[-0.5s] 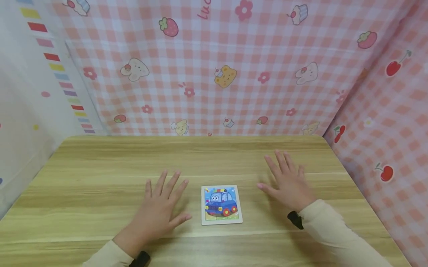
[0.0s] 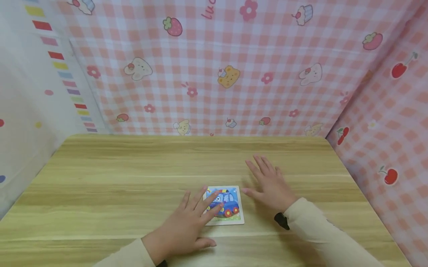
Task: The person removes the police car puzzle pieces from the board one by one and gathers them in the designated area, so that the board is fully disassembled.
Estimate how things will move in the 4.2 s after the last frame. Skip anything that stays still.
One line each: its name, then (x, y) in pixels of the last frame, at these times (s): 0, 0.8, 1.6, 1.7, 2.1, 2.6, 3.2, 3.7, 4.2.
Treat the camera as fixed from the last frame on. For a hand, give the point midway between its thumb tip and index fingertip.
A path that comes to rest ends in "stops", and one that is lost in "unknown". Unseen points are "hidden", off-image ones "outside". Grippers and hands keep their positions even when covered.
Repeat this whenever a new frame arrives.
left hand: (219, 219) (229, 244) (227, 248) stops
right hand: (242, 173) (219, 183) (212, 188) (212, 188) (210, 190) (210, 191) (211, 190) (210, 190) (211, 184)

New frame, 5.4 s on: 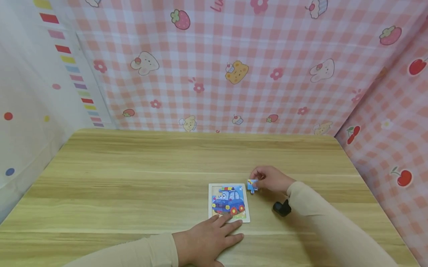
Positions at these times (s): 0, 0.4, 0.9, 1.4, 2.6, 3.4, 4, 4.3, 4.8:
right hand: (248, 180) (253, 185) (254, 187) (254, 187) (231, 177) (224, 188) stops

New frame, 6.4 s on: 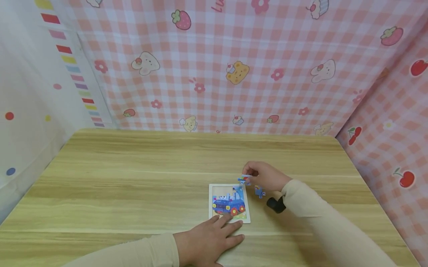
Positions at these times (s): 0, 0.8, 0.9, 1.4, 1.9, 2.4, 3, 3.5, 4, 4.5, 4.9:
puzzle piece with police roof lights: (245, 179) (269, 180) (270, 183) (275, 189) (276, 190) stops
right hand: (242, 176) (264, 178) (266, 179) (270, 186) (271, 187) (271, 188) (270, 187) (256, 181) (242, 181) (235, 186) (234, 188)

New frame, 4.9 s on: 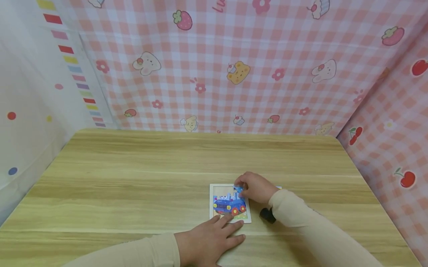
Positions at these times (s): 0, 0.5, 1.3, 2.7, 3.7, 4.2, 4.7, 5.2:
sky-blue corner puzzle piece with white spot: (239, 190) (237, 189) (236, 189) (268, 179) (293, 185) (295, 189) stops
right hand: (235, 188) (234, 189) (234, 188) (262, 176) (286, 183) (288, 187) stops

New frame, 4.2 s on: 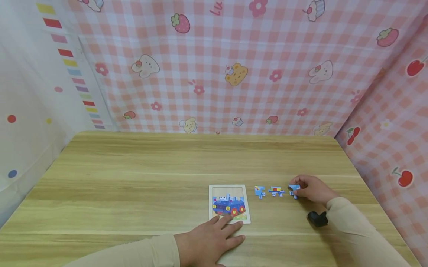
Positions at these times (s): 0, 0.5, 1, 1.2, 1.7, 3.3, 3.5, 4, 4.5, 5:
right hand: (287, 187) (287, 188) (287, 187) (287, 187) (280, 178) (222, 193) (219, 195) stops

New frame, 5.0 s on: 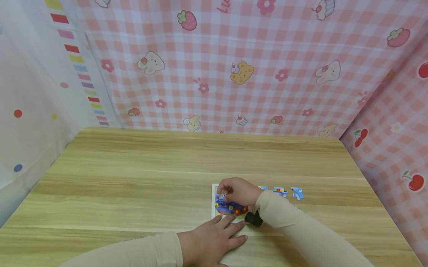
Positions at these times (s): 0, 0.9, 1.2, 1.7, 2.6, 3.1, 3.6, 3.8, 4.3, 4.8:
puzzle piece with car eye and headlight: (221, 199) (247, 187) (255, 191) (265, 200) (267, 205) stops
right hand: (220, 194) (246, 182) (253, 186) (261, 195) (262, 203) (261, 203) (261, 203) (261, 203) (260, 204) (257, 193)

